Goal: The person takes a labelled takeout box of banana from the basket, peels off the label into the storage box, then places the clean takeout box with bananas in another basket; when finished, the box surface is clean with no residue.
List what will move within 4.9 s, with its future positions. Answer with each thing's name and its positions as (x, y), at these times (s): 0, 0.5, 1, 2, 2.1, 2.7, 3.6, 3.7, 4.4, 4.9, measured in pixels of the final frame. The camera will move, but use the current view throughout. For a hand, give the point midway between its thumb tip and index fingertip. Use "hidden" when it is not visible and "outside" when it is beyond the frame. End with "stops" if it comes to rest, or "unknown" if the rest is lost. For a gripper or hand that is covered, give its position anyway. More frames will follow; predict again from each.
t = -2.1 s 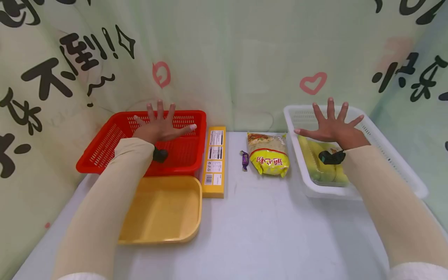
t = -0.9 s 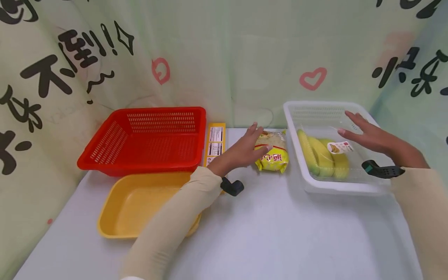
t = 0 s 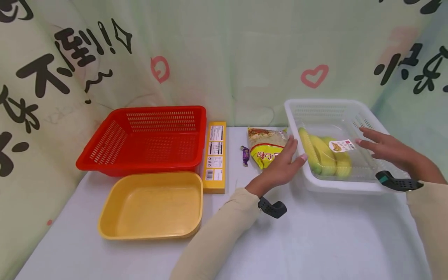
clear plastic box of bananas: (332, 153) (333, 153) (335, 153) (345, 142) (346, 140) (343, 128) (313, 150) (308, 152) (287, 169) (276, 179)
white banana label sticker: (342, 145) (343, 146) (346, 145) (360, 135) (362, 133) (361, 120) (328, 137) (323, 140) (304, 155) (291, 167)
left hand: (306, 146) (312, 154) (311, 154) (313, 154) (314, 154) (284, 125) (261, 112) (261, 115) (253, 135) (240, 155)
right hand: (359, 133) (362, 144) (364, 143) (377, 132) (378, 129) (374, 115) (339, 126) (334, 128) (313, 137) (298, 147)

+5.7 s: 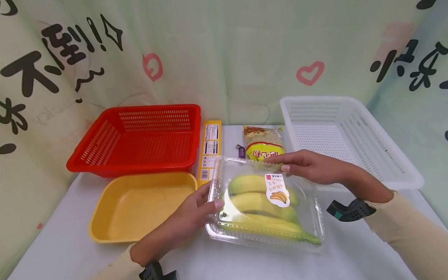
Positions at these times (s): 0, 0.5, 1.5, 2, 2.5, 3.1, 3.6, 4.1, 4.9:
clear plastic box of bananas: (264, 204) (260, 218) (256, 226) stops
white banana label sticker: (277, 190) (271, 202) (264, 210) stops
left hand: (226, 188) (220, 203) (220, 210) stops
right hand: (278, 167) (271, 176) (265, 185) (264, 182) (268, 180) (261, 192) (260, 194) (265, 196) (266, 197)

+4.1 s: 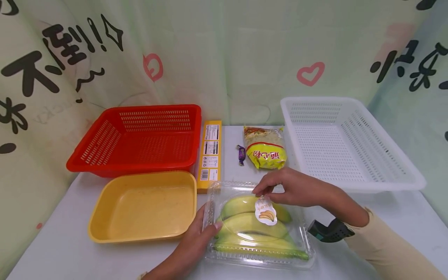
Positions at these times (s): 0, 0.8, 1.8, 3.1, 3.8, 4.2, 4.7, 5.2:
white banana label sticker: (265, 212) (266, 210) (272, 208) (269, 185) (238, 190) (221, 202) (204, 204) (193, 202)
left hand: (222, 208) (221, 208) (221, 207) (210, 194) (170, 182) (146, 182) (122, 189) (119, 205)
right hand: (265, 196) (266, 197) (272, 189) (270, 175) (242, 179) (224, 190) (207, 192) (197, 191)

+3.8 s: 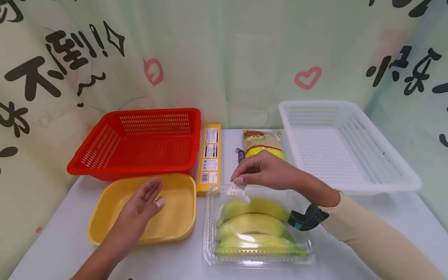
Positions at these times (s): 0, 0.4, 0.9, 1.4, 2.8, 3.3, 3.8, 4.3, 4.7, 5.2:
white banana label sticker: (238, 192) (221, 203) (204, 205) (193, 203) (180, 205) (184, 218) stops
left hand: (171, 184) (147, 184) (123, 192) (119, 208) (121, 212) (121, 213) (121, 212) (118, 206) (124, 197) (147, 199)
right hand: (241, 180) (224, 191) (207, 194) (197, 193) (186, 190) (189, 186) (202, 181) (222, 176) (242, 176) (268, 175)

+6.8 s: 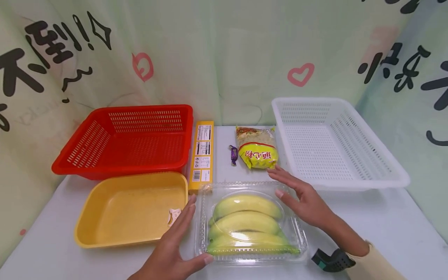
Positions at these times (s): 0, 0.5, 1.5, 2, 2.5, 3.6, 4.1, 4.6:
clear plastic box of bananas: (248, 222) (248, 222) (247, 220) (246, 221) (245, 218) (233, 197) (225, 186) (212, 173)
left hand: (211, 227) (217, 228) (217, 225) (215, 227) (211, 222) (198, 198) (191, 186) (180, 174)
right hand: (277, 182) (280, 180) (277, 179) (277, 178) (279, 174) (270, 154) (264, 144) (256, 133)

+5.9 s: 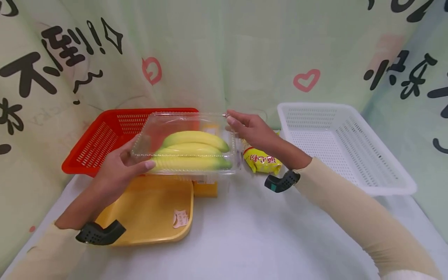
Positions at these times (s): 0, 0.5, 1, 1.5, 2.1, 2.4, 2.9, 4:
clear plastic box of bananas: (188, 144) (178, 134) (166, 127) (156, 125) (144, 127) (144, 133) (144, 137) (150, 145)
left hand: (157, 146) (147, 137) (137, 132) (125, 128) (115, 133) (117, 137) (117, 140) (125, 152)
right hand: (233, 116) (223, 107) (212, 105) (202, 105) (188, 110) (186, 117) (184, 124) (183, 131)

